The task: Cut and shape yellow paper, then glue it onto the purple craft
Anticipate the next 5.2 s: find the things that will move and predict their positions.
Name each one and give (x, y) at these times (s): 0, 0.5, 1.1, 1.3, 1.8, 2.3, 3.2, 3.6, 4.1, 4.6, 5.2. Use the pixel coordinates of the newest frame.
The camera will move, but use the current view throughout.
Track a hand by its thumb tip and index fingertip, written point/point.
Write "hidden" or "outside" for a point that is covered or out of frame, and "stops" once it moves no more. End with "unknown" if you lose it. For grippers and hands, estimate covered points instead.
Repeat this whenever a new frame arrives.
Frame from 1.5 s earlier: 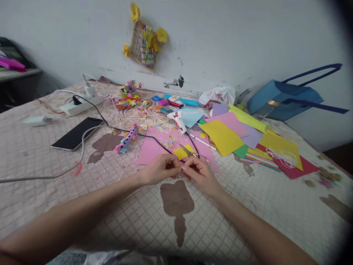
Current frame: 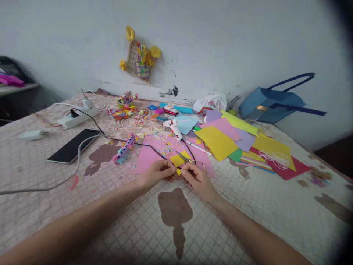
small yellow paper piece: (179, 172) (178, 172) (175, 167) (174, 164) (173, 162) (179, 175) (178, 175) (173, 160) (170, 155) (171, 157) (171, 159)
gold-handled scissors: (186, 160) (186, 160) (186, 161) (188, 161) (193, 156) (190, 165) (190, 166) (187, 169) (181, 175) stops
left hand: (179, 169)/(177, 174) (179, 170)/(175, 176) (176, 164)/(172, 168) (174, 162)/(170, 165) (173, 162)/(169, 164) (180, 175)/(177, 176) (180, 174)/(176, 177) (172, 159)/(169, 163) (168, 155)/(168, 159) (170, 157)/(169, 161) (171, 158)/(170, 163)
right hand: (182, 171)/(184, 178) (183, 170)/(182, 176) (190, 162)/(195, 164) (190, 165)/(196, 167) (192, 160)/(193, 160) (180, 171)/(183, 176) (180, 171)/(183, 177) (183, 171)/(184, 179) (177, 178)/(180, 186) stops

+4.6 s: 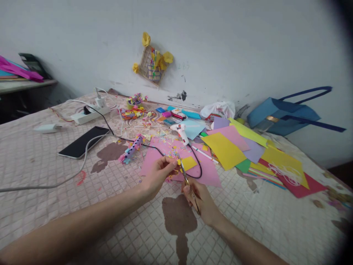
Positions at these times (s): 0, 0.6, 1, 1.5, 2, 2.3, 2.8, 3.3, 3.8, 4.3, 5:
right hand: (184, 185)/(187, 195) (184, 184)/(186, 193) (184, 185)/(187, 194) (184, 186)/(187, 194) (185, 186)/(188, 193) (185, 186)/(189, 193) (185, 185)/(189, 196) (192, 185)/(190, 195) (191, 186)/(195, 196) stops

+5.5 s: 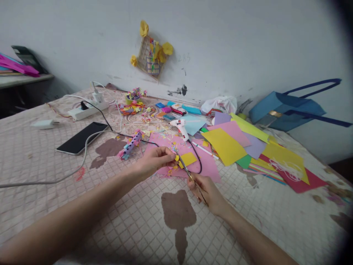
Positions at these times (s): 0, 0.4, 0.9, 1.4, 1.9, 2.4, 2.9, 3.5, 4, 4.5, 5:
small yellow paper piece: (177, 158) (178, 159) (183, 166) (184, 167) (182, 166) (186, 170) (179, 157) (178, 158) (179, 158) (186, 173) (187, 173)
gold-handled scissors: (190, 176) (193, 173) (196, 170) (196, 169) (195, 172) (198, 171) (188, 179) (188, 179) (189, 176) (198, 168) (198, 174)
left hand: (178, 156)/(174, 159) (178, 157)/(175, 161) (182, 165)/(179, 168) (185, 168)/(181, 170) (183, 165)/(180, 168) (187, 171)/(183, 174) (179, 159)/(177, 163) (178, 159)/(176, 162) (178, 159)/(176, 162) (186, 175)/(183, 175) (188, 174)/(186, 176)
right hand: (186, 181)/(192, 190) (189, 176)/(194, 188) (190, 173)/(193, 184) (189, 174)/(194, 185) (187, 175)/(187, 182) (188, 174)/(190, 180) (185, 180)/(188, 193) (184, 181)/(188, 192) (186, 178)/(188, 189) (189, 174)/(188, 175) (189, 176)/(190, 179)

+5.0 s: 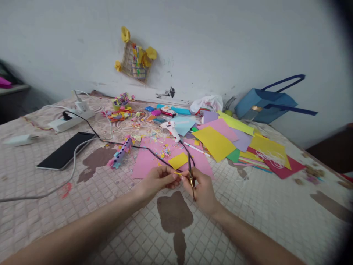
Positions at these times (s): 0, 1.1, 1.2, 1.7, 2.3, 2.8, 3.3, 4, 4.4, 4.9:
small yellow paper piece: (179, 174) (179, 176) (179, 177) (179, 176) (178, 175) (179, 180) (177, 178) (175, 178) (172, 184) (170, 180)
gold-handled scissors: (191, 174) (185, 180) (185, 180) (184, 179) (188, 176) (187, 177) (189, 171) (195, 163) (206, 161) (206, 163)
left hand: (180, 176)/(179, 178) (179, 176)/(178, 176) (179, 176)/(178, 175) (178, 175)/(177, 174) (179, 177)/(178, 175) (182, 179)/(179, 179) (179, 175)/(177, 176) (177, 176)/(174, 173) (175, 182)/(172, 182) (174, 177)/(172, 176)
right hand: (182, 178)/(183, 180) (184, 181)/(186, 186) (184, 182)/(186, 186) (183, 182)/(186, 186) (182, 179)/(183, 183) (182, 179)/(182, 182) (180, 176)/(182, 181) (190, 169)/(196, 174) (209, 164)/(213, 167) (186, 176)/(179, 172)

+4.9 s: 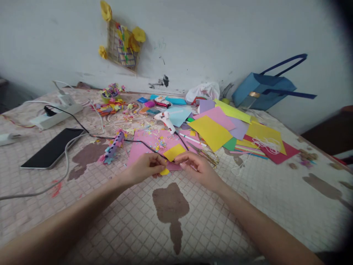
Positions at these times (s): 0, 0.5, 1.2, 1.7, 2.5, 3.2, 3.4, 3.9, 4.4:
small yellow paper piece: (164, 172) (168, 182) (168, 182) (168, 186) stops
left hand: (168, 169)/(167, 168) (171, 178)/(169, 177) (170, 179)/(169, 177) (166, 183)/(169, 182) (165, 184)/(168, 186) (165, 184)/(168, 186) (165, 183)/(168, 186) stops
right hand: (181, 168)/(174, 164) (174, 181)/(174, 179) (175, 183)/(171, 181) (173, 186)/(170, 189) (174, 185)/(172, 186) stops

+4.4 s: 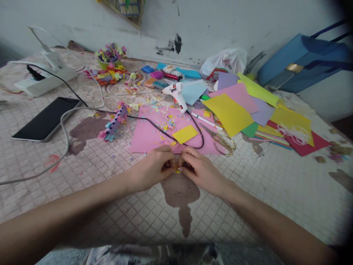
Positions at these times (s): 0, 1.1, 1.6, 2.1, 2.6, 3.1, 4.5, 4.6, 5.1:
right hand: (182, 168)/(180, 168) (184, 167)/(181, 167) (184, 167)/(182, 169) (184, 167)/(181, 168) (183, 166)/(181, 164) (181, 161)/(180, 162) (180, 166)/(179, 164) (181, 165)/(179, 165) (184, 167)/(180, 169)

